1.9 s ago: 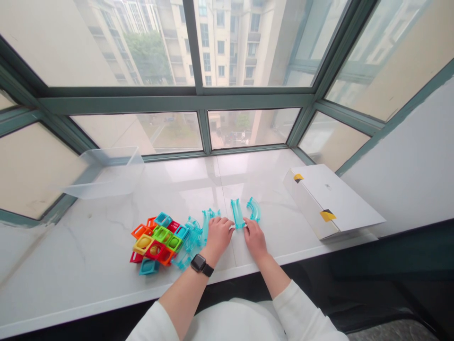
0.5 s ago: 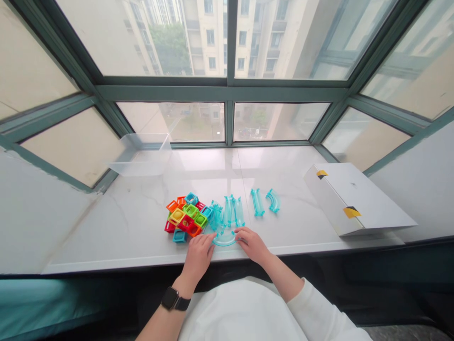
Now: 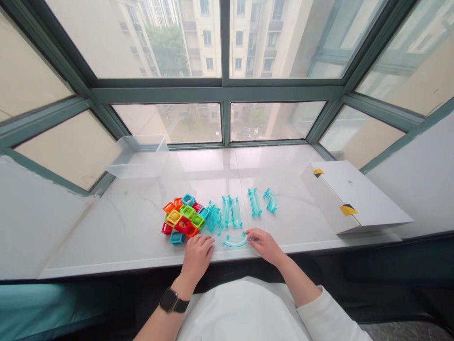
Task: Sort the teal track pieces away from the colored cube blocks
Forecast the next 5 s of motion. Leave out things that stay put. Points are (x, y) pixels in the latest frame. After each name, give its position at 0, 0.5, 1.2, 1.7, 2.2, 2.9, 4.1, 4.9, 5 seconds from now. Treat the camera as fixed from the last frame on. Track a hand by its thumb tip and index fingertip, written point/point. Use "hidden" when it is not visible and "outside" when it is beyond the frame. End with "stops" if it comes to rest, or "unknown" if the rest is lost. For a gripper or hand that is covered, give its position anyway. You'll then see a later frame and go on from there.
teal curved track piece: (236, 243) (238, 232) (232, 217) (237, 226) (233, 223) (252, 214) (281, 192) (275, 196) (275, 196)
left hand: (211, 245)/(216, 242) (223, 224)/(228, 228) (229, 222)/(227, 222) (238, 233)/(235, 232) (235, 228)/(231, 234) (249, 226)/(248, 233) (258, 230)/(260, 235) stops
right hand: (251, 241)/(248, 242) (253, 230)/(251, 231) (241, 239)/(230, 224) (249, 232)/(241, 214) (239, 244)/(235, 231) (250, 237)/(246, 228) (282, 205)/(279, 201) (276, 206)/(272, 203) (276, 207)/(272, 203)

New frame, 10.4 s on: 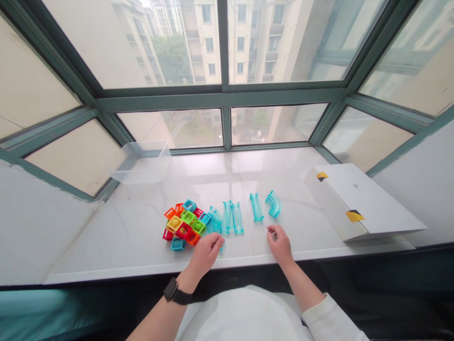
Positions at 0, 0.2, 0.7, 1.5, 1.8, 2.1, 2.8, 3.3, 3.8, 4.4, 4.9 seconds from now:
teal straight track piece: (233, 217) (233, 217) (233, 217) (233, 215) (235, 212) (238, 204) (243, 213) (237, 216) (245, 218) (247, 226) (251, 216)
left hand: (223, 238)/(223, 247) (199, 246)/(201, 245) (205, 251)/(208, 248) (225, 240)/(230, 227) (228, 241)/(231, 229) (229, 239)/(230, 229) (231, 233)/(234, 225) (236, 228)/(242, 223) (242, 233)/(245, 227) (241, 241)/(243, 233) (249, 231)/(252, 227)
right hand: (270, 233)/(268, 230) (248, 237)/(245, 232) (236, 228)/(229, 224) (239, 223)/(236, 220) (241, 218)/(239, 216) (244, 214)/(242, 211) (247, 230)/(242, 228) (247, 237)/(237, 232) (250, 235)/(242, 226) (257, 226)/(253, 212) (258, 243)/(251, 238)

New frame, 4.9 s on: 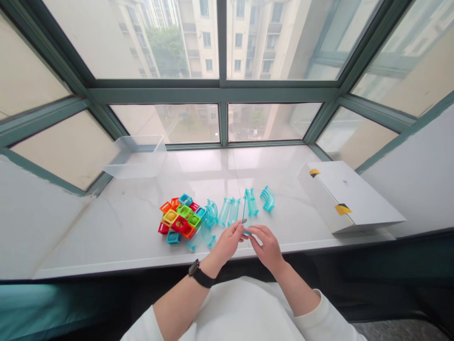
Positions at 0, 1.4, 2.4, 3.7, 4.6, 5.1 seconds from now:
teal straight track piece: (246, 209) (251, 199) stops
left hand: (244, 224)/(247, 221) (249, 210)/(250, 209) (249, 212)/(250, 210) (231, 214)/(230, 221) (208, 238)/(212, 235) (223, 229)/(227, 219)
right hand: (252, 235)/(246, 230) (258, 210)/(253, 206) (258, 211)/(254, 207) (255, 225)/(251, 222) (238, 229)/(235, 226) (239, 228)/(235, 224)

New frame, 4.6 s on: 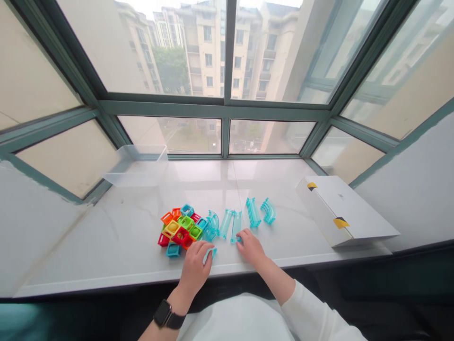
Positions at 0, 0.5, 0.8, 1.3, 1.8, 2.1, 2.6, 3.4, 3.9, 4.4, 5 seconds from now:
teal wavy track piece: (236, 226) (236, 226) (238, 226) (242, 213) (242, 218) (234, 223) (241, 225) (234, 224) (259, 220) (287, 209) (279, 211)
left hand: (210, 252)/(214, 249) (224, 243)/(228, 232) (224, 242)/(228, 234) (224, 238)/(229, 230) (228, 234)/(231, 228) (234, 231)/(237, 226) (234, 235)/(240, 232) (237, 232)/(239, 229) (254, 241)/(256, 232) (252, 252)/(254, 252) (253, 254)/(256, 257)
right hand: (239, 243)/(235, 239) (241, 242)/(237, 237) (242, 238)/(238, 235) (253, 227)/(247, 224) (253, 237)/(248, 234) (246, 247)/(239, 244) (245, 250)/(238, 237) (242, 253)/(240, 235) (270, 237)/(271, 224) (289, 220)/(291, 215) (281, 222)/(283, 218)

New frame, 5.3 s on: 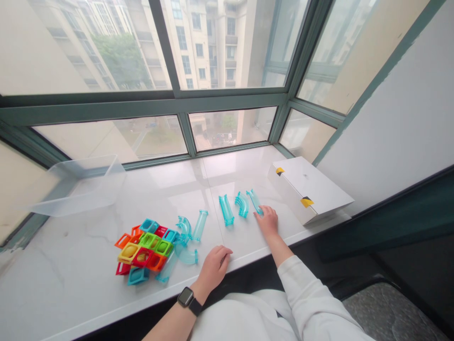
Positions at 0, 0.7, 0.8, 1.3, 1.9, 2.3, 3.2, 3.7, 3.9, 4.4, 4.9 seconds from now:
teal arched ramp track piece: (189, 257) (189, 257) (189, 257) (189, 257) (189, 257) (189, 260) (194, 234) (190, 243) (189, 243) (199, 241) (211, 254)
left hand: (229, 254)/(233, 256) (229, 254)/(233, 256) (229, 255)/(234, 256) (229, 256)/(232, 259) (182, 267)/(180, 287) (186, 267)/(183, 287) (187, 255)/(185, 248) (193, 258)/(199, 245) (198, 255)/(203, 245) (201, 255)/(202, 266) (214, 261)/(214, 272)
right hand: (257, 212)/(259, 207) (256, 211)/(259, 207) (256, 212)/(259, 207) (261, 214)/(263, 207) (200, 269)/(193, 256) (198, 267)/(193, 259) (207, 241)/(201, 244) (200, 263)/(195, 256) (198, 263)/(193, 258) (204, 250)/(205, 246) (212, 237)/(218, 252)

